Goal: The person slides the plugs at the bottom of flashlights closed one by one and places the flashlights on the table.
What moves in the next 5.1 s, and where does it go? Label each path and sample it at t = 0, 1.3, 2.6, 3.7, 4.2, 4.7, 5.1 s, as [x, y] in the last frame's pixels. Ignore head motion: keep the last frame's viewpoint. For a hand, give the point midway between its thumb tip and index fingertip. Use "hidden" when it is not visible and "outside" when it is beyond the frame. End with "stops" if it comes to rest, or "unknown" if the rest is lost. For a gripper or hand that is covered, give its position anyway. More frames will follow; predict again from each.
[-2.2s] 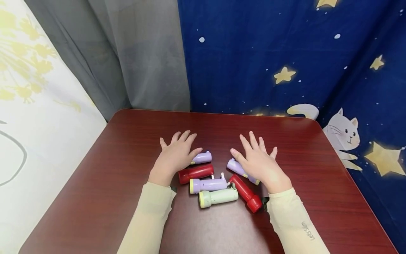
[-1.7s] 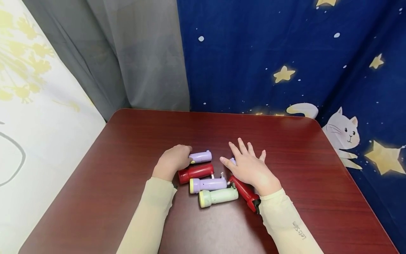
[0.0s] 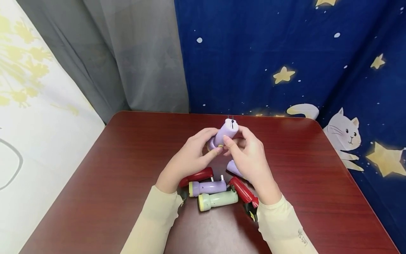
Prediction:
purple flashlight: [223, 135] [224, 129] [229, 140] [228, 142] [229, 143] [227, 141] [229, 139]
left hand: [219, 141] [218, 130] [228, 138] [226, 138] [227, 138] [227, 137] [229, 140]

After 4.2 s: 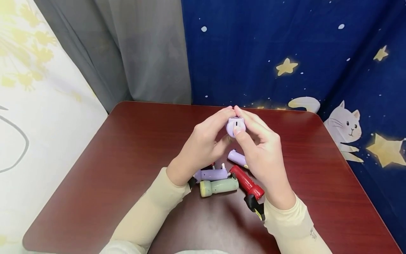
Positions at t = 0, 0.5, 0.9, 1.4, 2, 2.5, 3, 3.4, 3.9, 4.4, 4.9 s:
purple flashlight: [235, 127] [233, 125] [235, 123] [232, 123] [186, 114] [172, 110] [168, 109] [164, 107] stops
pale green flashlight: [219, 186] [219, 186] [219, 186] [219, 186] [219, 186] [219, 186] [214, 187] [216, 200] stops
left hand: [232, 124] [232, 123] [234, 126] [230, 124] [185, 110] [169, 104] [164, 104] [160, 103] [157, 108] [158, 104] [157, 102]
right hand: [231, 118] [230, 118] [232, 117] [231, 120] [221, 159] [217, 187] [216, 196] [219, 205] stops

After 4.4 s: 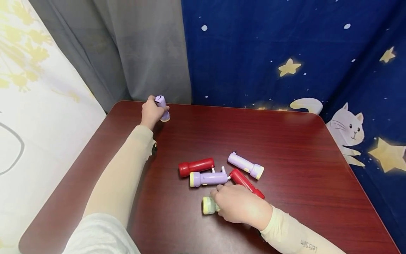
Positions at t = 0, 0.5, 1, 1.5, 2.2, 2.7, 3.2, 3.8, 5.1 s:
pale green flashlight: [213, 205] [214, 205] [217, 194] [229, 200] [225, 174] [223, 174] [224, 178] stops
left hand: [158, 103] [157, 102] [177, 106] [206, 163] [214, 164] [215, 162] [218, 161] [222, 161] [221, 160]
right hand: [215, 208] [215, 209] [208, 194] [219, 176] [229, 151] [218, 159] [222, 159] [224, 162] [219, 167]

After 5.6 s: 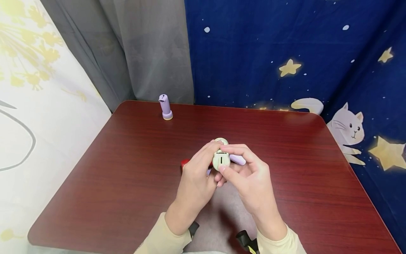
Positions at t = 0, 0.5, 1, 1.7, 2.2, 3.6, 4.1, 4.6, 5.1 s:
pale green flashlight: [221, 157] [221, 157] [222, 158] [221, 158] [220, 159] [195, 118] [188, 110] [184, 107] [183, 108]
left hand: [219, 152] [217, 154] [219, 161] [220, 156] [220, 155] [192, 113] [183, 104] [178, 102] [178, 103]
right hand: [216, 160] [216, 158] [214, 156] [219, 152] [218, 153] [229, 158] [232, 160] [236, 169] [239, 178]

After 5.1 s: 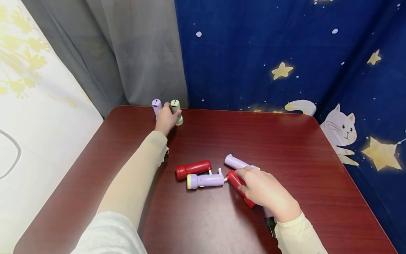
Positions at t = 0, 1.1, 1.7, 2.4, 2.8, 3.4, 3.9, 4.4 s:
red flashlight: [240, 188] [236, 183] [240, 182] [241, 145] [236, 137] [235, 131] stops
left hand: [172, 107] [195, 95] [216, 121] [228, 129] [229, 130] [235, 134] [231, 133] [236, 137]
right hand: [234, 183] [235, 187] [237, 180] [236, 146] [233, 133] [234, 135] [235, 132] [239, 133]

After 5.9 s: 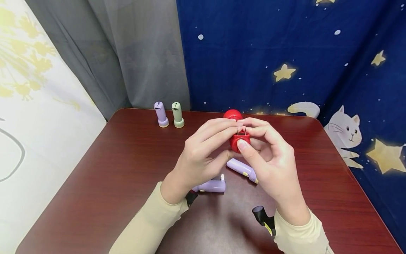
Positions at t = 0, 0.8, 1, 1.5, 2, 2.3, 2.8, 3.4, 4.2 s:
red flashlight: [237, 132] [237, 131] [237, 132] [236, 132] [236, 130] [236, 132] [237, 132] [237, 137] [236, 140]
right hand: [237, 139] [236, 139] [236, 139] [235, 141] [234, 140] [233, 139] [233, 137] [228, 138] [236, 128]

